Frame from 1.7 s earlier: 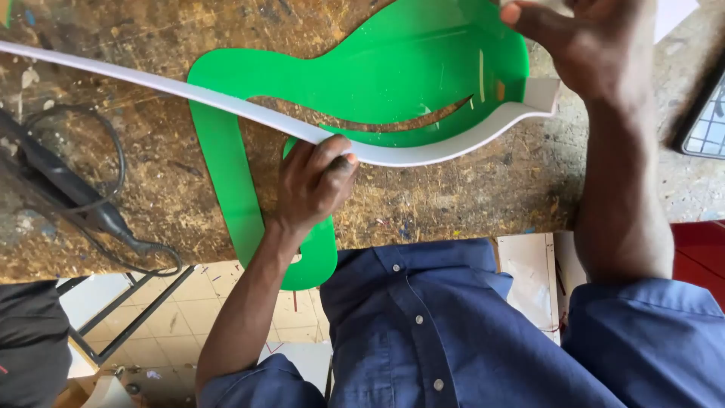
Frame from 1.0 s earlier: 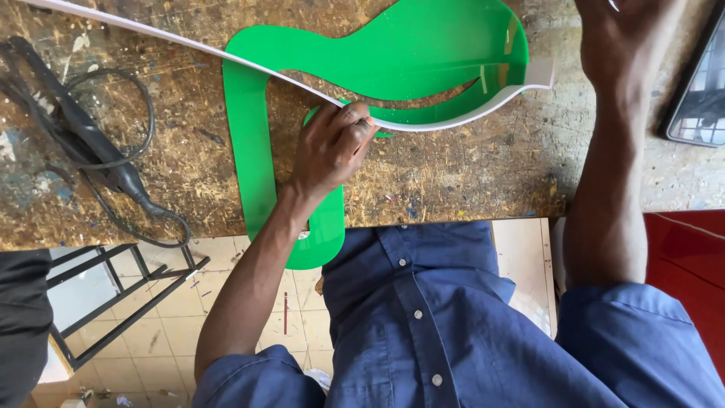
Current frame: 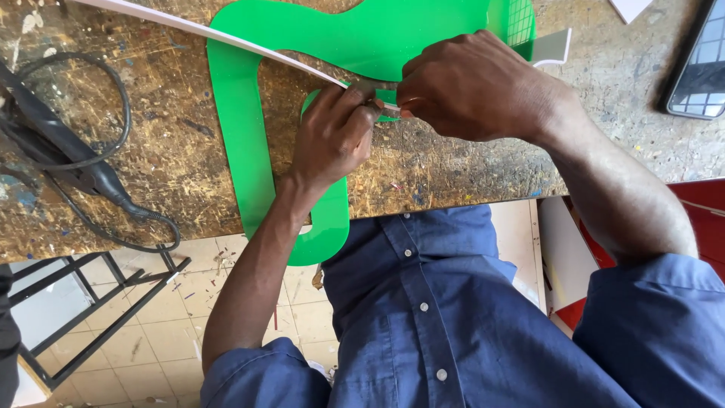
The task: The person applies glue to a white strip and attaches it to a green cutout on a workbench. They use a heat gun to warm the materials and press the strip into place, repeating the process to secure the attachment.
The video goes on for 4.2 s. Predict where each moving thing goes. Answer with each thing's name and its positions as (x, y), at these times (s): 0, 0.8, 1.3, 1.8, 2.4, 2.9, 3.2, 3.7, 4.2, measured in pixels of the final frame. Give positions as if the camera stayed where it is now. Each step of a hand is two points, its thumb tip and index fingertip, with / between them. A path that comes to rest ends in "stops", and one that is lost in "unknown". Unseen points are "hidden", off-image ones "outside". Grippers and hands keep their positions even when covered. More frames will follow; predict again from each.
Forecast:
green acrylic cutout: (346, 43) (346, 43) (346, 51) (325, 58) (325, 52) stops
long white plastic strip: (312, 70) (302, 73) (298, 94) (282, 111) (287, 83) (277, 77) stops
left hand: (373, 104)/(375, 112) (342, 116)/(350, 92) (348, 143)/(374, 135) (380, 151)/(401, 144) (327, 89)/(313, 82) (330, 85)/(323, 77) (326, 85)/(305, 69) (315, 87)/(310, 78) (312, 90)/(320, 79)
right hand: (405, 103)/(411, 111) (424, 102)/(431, 110) (428, 92)/(414, 108) (445, 68)/(433, 75) (440, 67)/(389, 79) (428, 71)/(375, 78) (424, 71)/(370, 80) (425, 74)/(374, 80) (424, 71)/(381, 74)

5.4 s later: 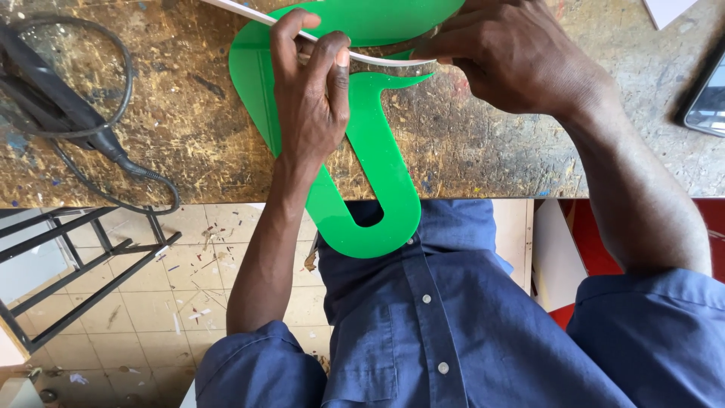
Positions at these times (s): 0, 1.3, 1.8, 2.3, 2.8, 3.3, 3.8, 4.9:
long white plastic strip: (304, 36) (307, 28) (289, 32) (287, 45) (284, 50) (288, 50) (288, 41) (283, 33)
left hand: (339, 56)/(352, 50) (354, 43)/(357, 52) (354, 63)/(354, 67) (357, 77)/(358, 76) (360, 94)/(356, 77) (363, 94)/(358, 77) (360, 84)/(358, 71) (351, 69)/(349, 60)
right hand: (448, 51)/(408, 54) outside (580, 4)/outside (444, 7)/outside (442, 5)/outside (438, 12)/outside outside outside

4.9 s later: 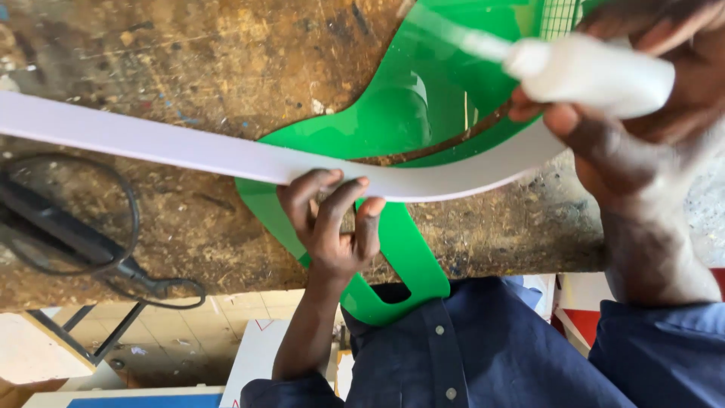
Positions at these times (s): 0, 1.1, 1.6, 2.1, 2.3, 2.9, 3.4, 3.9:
long white plastic strip: (289, 167) (277, 189) (275, 186) (284, 168) (285, 160) (286, 162) (287, 177) (290, 174)
small white glue bottle: (595, 75) outside stops
left hand: (368, 196)/(365, 185) (371, 208)/(371, 196) (370, 208)/(372, 192) (368, 203)/(378, 202) (369, 194)/(379, 182) (377, 201)/(376, 190) (378, 202)/(368, 198) (377, 189)/(370, 184)
right hand: (556, 140)/(602, 67) (714, 164)/outside (415, 197)/(463, 194) (399, 193)/(425, 154) (396, 183)/(410, 149) (407, 166)/(417, 187) (401, 200)/(398, 178) (378, 281)/(383, 245)

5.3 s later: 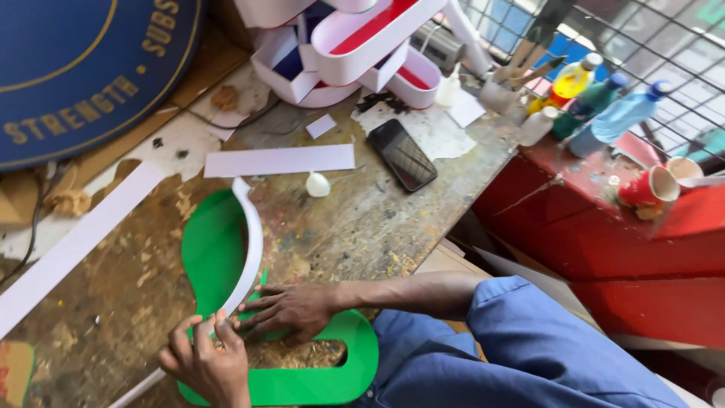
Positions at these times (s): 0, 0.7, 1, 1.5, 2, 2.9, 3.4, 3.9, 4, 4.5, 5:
green acrylic cutout: (213, 304) (210, 284) (198, 283) (203, 297) (183, 319) outside stops
long white plastic strip: (164, 372) (193, 345) (227, 304) (179, 351) (178, 355) (155, 384) (140, 366) outside outside stops
left hand: (216, 313)/(219, 317) (231, 292)/(224, 297) (228, 288)/(223, 298) (231, 293)/(225, 304) (243, 292)/(236, 299) outside outside outside outside outside outside
right hand: (285, 346)/(244, 338) (182, 268)/(176, 262) (190, 277)/(188, 270) (187, 276)/(190, 272) (201, 269)/(194, 267) (186, 351)/(175, 348) (183, 326)/(173, 328) (158, 388)/(122, 399) outside outside outside

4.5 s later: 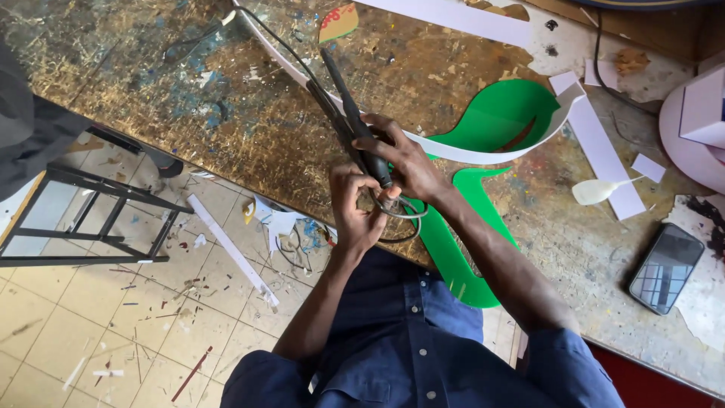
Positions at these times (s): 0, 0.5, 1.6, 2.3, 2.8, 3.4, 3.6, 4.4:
green acrylic cutout: (455, 139) (455, 139) (474, 133) (469, 137) (476, 121) stops
long white plastic strip: (368, 127) (368, 127) (400, 125) (408, 134) (427, 111) (425, 107) stops
black corded flat iron: (353, 127) (420, 136) (641, 158) (651, 133) (575, 73) (553, 69) (552, 67) (549, 77)
left hand: (395, 186)/(373, 188) (350, 205)/(337, 213) (464, 161)/(476, 145) (462, 165)/(465, 168) (466, 160)/(499, 128) (459, 163)/(503, 129) stops
right hand: (385, 201)/(355, 143) (409, 169)/(419, 140) (635, 165)/(686, 126) (646, 161)/(663, 129) (587, 118)/(604, 82) (577, 126)/(590, 87) (562, 119)/(576, 80) (545, 116)/(564, 103)

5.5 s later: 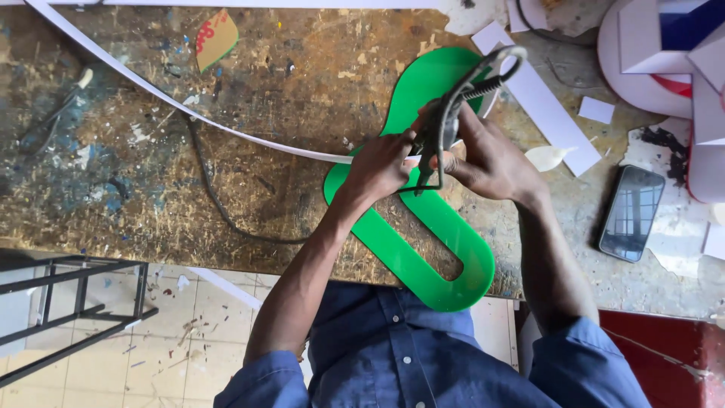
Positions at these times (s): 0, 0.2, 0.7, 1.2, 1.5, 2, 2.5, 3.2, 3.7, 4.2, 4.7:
long white plastic strip: (323, 156) (320, 158) (320, 151) (321, 151) (319, 152) (325, 153) (327, 152) (324, 150) (322, 148) (326, 121) (327, 123)
left hand: (407, 163)/(411, 139) (406, 162)/(410, 131) (408, 162)/(410, 132) (408, 166)/(414, 133) (399, 169)/(415, 118) (406, 171)/(415, 131) (418, 165)/(411, 154) (407, 164)/(404, 163) (410, 164)/(406, 162) (386, 156)/(397, 151) (412, 171)/(423, 130)
right hand: (426, 161)/(424, 113) (425, 158)/(429, 119) (436, 151)/(424, 118) (432, 155)/(423, 123) (439, 148)/(429, 125) (431, 142)/(422, 122) (420, 142)/(411, 126) (433, 156)/(423, 132) (449, 157)/(429, 128) (446, 158)/(427, 137) (440, 157)/(424, 133)

